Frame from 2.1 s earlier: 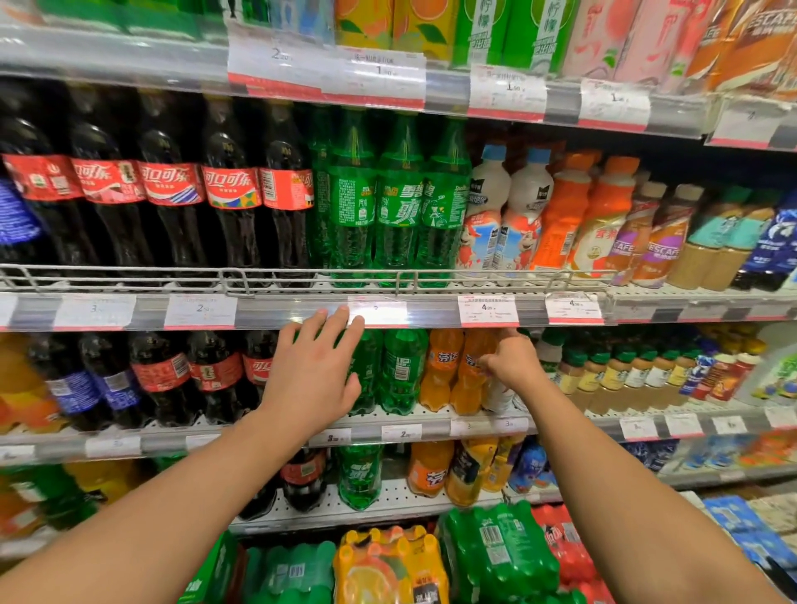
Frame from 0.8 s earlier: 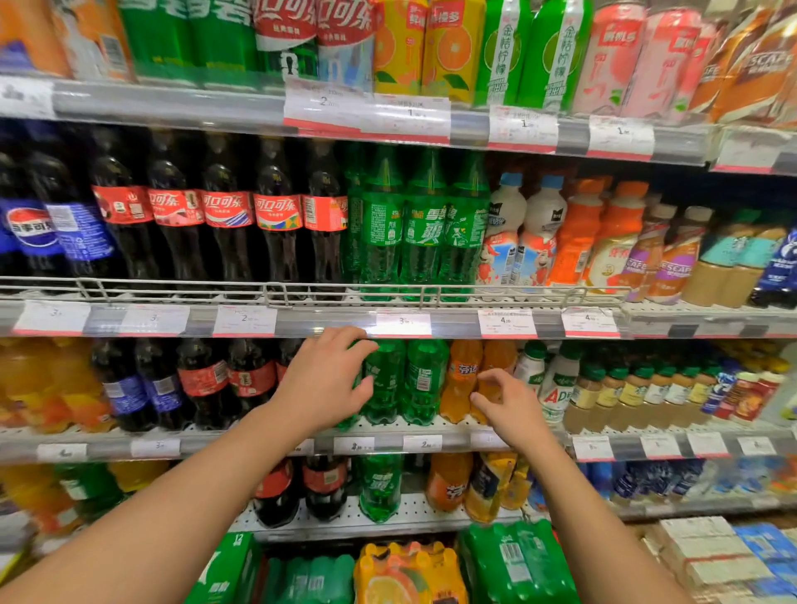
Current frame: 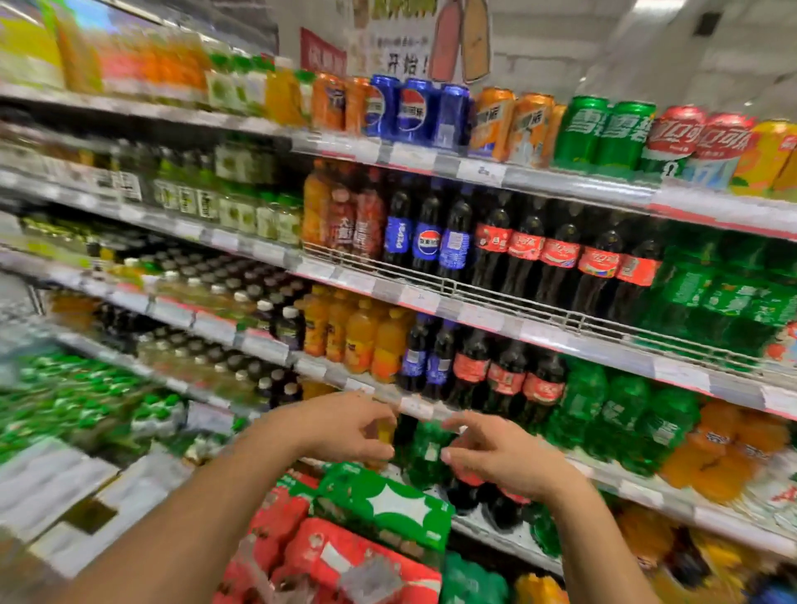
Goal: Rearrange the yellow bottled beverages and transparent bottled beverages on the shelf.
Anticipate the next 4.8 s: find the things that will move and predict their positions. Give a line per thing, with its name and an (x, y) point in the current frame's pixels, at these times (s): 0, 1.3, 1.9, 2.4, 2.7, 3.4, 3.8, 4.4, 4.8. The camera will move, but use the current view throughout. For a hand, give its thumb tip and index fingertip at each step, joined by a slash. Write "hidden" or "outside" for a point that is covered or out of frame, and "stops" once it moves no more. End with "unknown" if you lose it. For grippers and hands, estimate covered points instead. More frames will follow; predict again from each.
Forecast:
square NFC orange juice bottle: (284, 93) (284, 93) (284, 93) (284, 93) (280, 92) (223, 137) (183, 243) (141, 311) (140, 307)
left hand: (394, 450)/(398, 418) (232, 295)/(250, 284) (190, 185)/(203, 165) (213, 132)/(218, 112) (215, 137)/(218, 119) (203, 141)/(213, 126) (117, 259)/(144, 254) (51, 316)/(74, 311) (91, 281)/(106, 276)
right hand: (440, 455)/(442, 429) (277, 291)/(277, 278) (230, 188)/(233, 178) (268, 80)/(278, 72) (258, 89)/(292, 74) (201, 143)/(231, 120) (164, 246)/(192, 221) (125, 322)/(149, 292) (124, 317)/(147, 292)

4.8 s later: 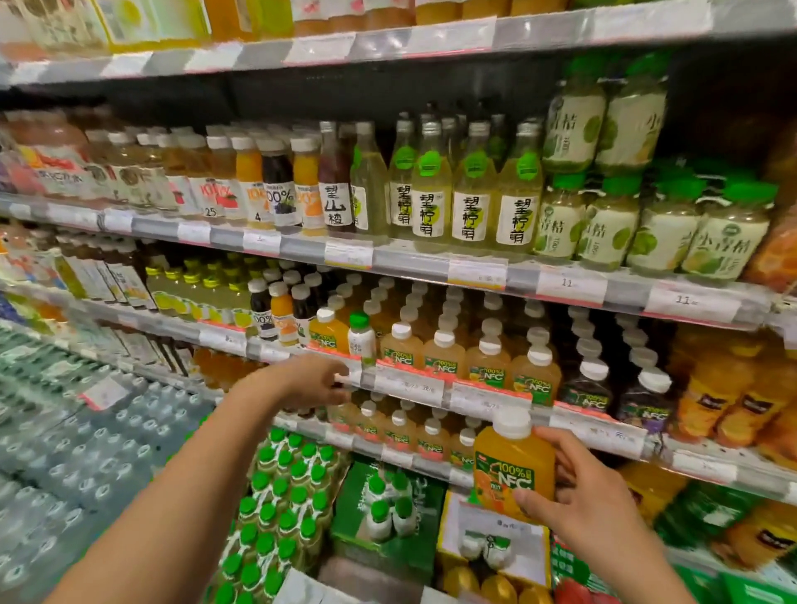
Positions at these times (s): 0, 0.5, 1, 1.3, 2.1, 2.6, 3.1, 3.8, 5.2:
square NFC orange juice bottle: (513, 465) (423, 413) (410, 382) (387, 344) (354, 327) (361, 341) stops
green-capped coconut water bottle: (361, 339) (358, 338) (355, 338) (308, 348) (225, 404) (231, 402) (265, 385) (451, 392) outside
left hand: (350, 395)/(349, 372) (363, 349)/(369, 327) (337, 349)/(354, 323) (311, 330)/(315, 306) (234, 386)/(232, 350) (243, 385)/(241, 349) (279, 365)/(278, 329) (490, 371)/(493, 326) outside
right hand: (509, 501)/(526, 438) (417, 436)/(429, 387) (403, 403)/(413, 360) (374, 364)/(396, 329) (353, 335)/(366, 315) (362, 350)/(374, 328) (350, 349)/(357, 334) (436, 425)/(455, 381) outside

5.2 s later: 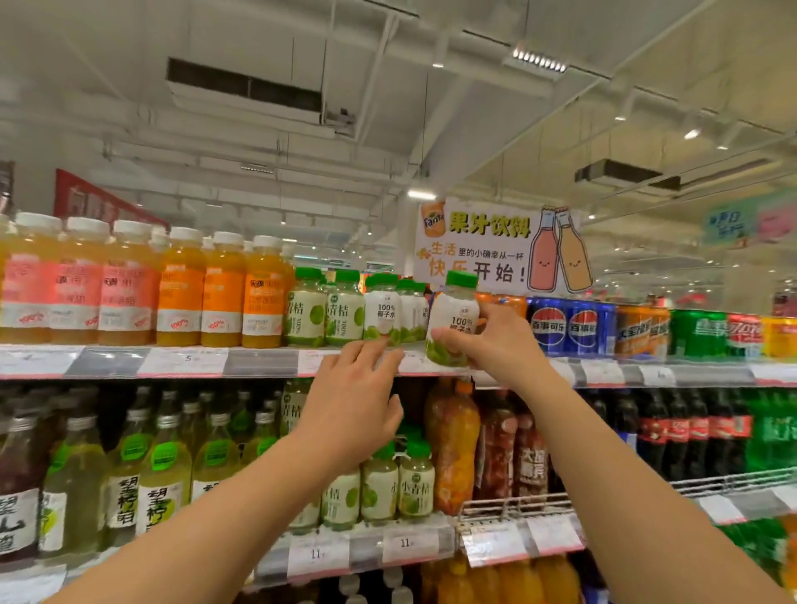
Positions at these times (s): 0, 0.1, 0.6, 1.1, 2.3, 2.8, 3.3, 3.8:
green-capped coconut water bottle: (453, 320) (449, 306) (422, 312) (417, 312) (418, 311) (418, 311) (418, 311) hidden
left hand: (398, 397)/(398, 352) (398, 399)/(395, 367) (395, 402)/(392, 375) (404, 408)/(393, 374) outside unknown
right hand: (432, 332)/(449, 319) (428, 317)/(449, 311) (410, 317)/(442, 306) (410, 320)/(436, 317) (135, 603)/(133, 588) unknown

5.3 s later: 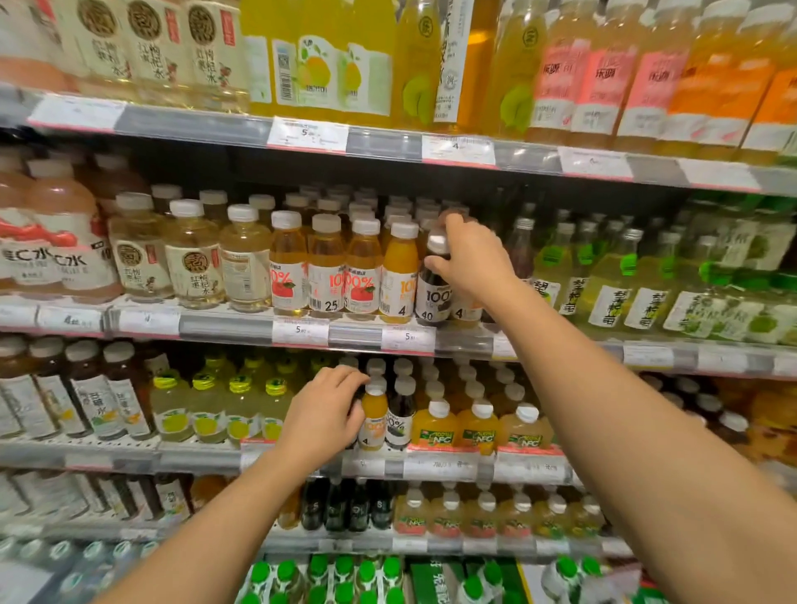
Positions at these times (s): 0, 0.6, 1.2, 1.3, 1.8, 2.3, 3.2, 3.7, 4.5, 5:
dark grape juice bottle with white cap: (435, 284) (461, 279) (484, 301) (483, 302) (489, 321) (454, 360) (375, 414) (370, 416) (373, 409) (373, 409)
slim 100% orange juice bottle: (374, 415) (377, 423) (378, 424) (377, 425) (376, 415) (352, 350) (282, 368) (263, 386) (430, 321) (436, 274)
left hand: (358, 404)/(366, 381) (380, 402)/(380, 375) (373, 401)/(379, 390) (370, 402)/(379, 391) (375, 392)/(381, 370) (349, 326)/(348, 298) (267, 343)/(269, 312) (250, 364)/(252, 330) (443, 298)/(441, 251) (403, 229)/(408, 200)
right hand: (427, 256)/(444, 229) (467, 266)/(484, 232) (495, 292)/(516, 255) (493, 294)/(515, 258) (499, 312)/(521, 283) (462, 339)/(477, 311) (378, 403)/(382, 382) (375, 396)/(377, 380) (413, 332)/(428, 307) (420, 265)/(453, 251)

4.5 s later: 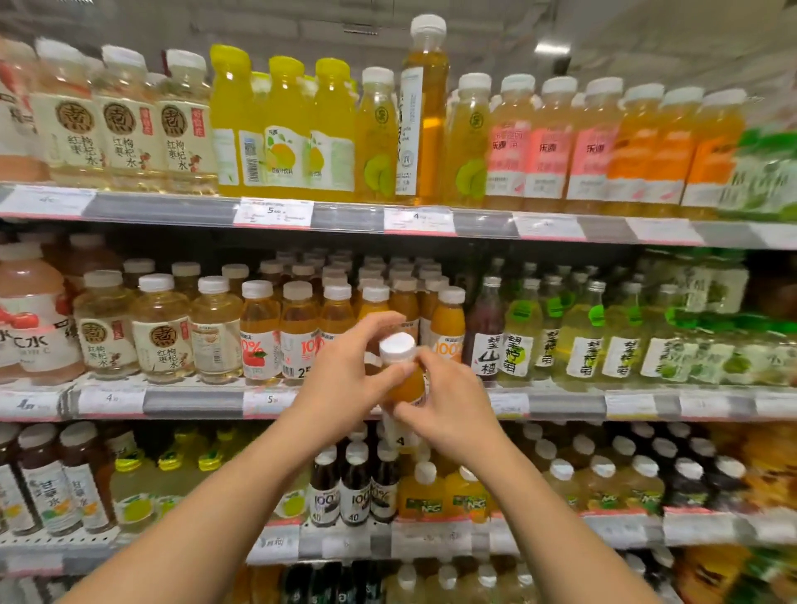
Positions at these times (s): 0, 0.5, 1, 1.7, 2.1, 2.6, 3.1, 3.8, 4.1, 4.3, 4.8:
slim 100% orange juice bottle: (402, 386) (411, 334) stops
tall amber drink bottle with white label: (421, 112) (421, 112) (421, 112) (421, 112) (421, 112) (421, 112) (421, 112) (419, 119) (396, 125) (387, 185) (429, 300)
left hand: (412, 364)/(407, 317) (373, 293)/(376, 265) (387, 301)/(392, 272) (374, 302)/(395, 277) (394, 302)/(398, 277) (347, 232)/(349, 211) (304, 268)/(299, 223) (296, 279)/(298, 236) (292, 280)/(295, 234) (292, 280)/(296, 228) (292, 319)/(306, 290)
right hand: (385, 400)/(400, 372) (393, 327)/(425, 311) (446, 295)/(446, 274) (447, 297)/(448, 281) (443, 303)/(447, 283) (431, 200)/(429, 201) (427, 105)/(449, 78) (392, 103)/(452, 71) (369, 116)/(423, 58) (355, 178)/(417, 105) (394, 301)/(459, 223)

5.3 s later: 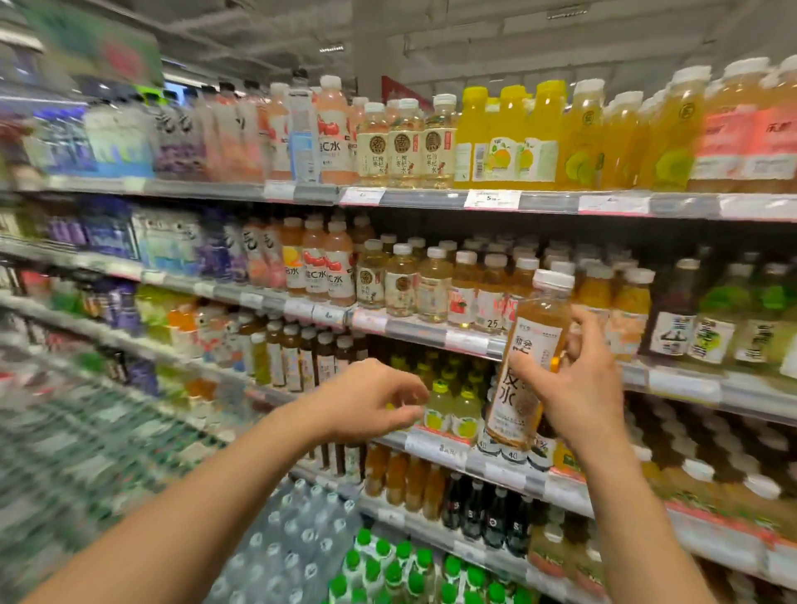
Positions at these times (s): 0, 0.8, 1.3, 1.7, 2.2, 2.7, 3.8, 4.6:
tall amber drink bottle with white label: (528, 361) (369, 396) (311, 371) (303, 362) (262, 344) (243, 343) (252, 350) (239, 339)
small yellow-green drink bottle with white cap: (260, 359) (260, 359) (260, 359) (259, 358) (261, 361) (221, 369) (191, 379) (214, 370)
left hand: (424, 406)/(431, 397) (261, 423)/(268, 407) (238, 346)/(246, 333) (250, 344)/(257, 326) (254, 349)/(257, 335) (213, 355)/(212, 341) (185, 363)/(182, 350) (208, 346)/(206, 337)
right hand: (505, 357)/(554, 304) (348, 409)/(375, 373) (295, 378)/(322, 346) (289, 367)/(313, 330) (256, 344)/(270, 320) (234, 347)/(248, 326) (250, 339)/(258, 324) (240, 338)/(249, 321)

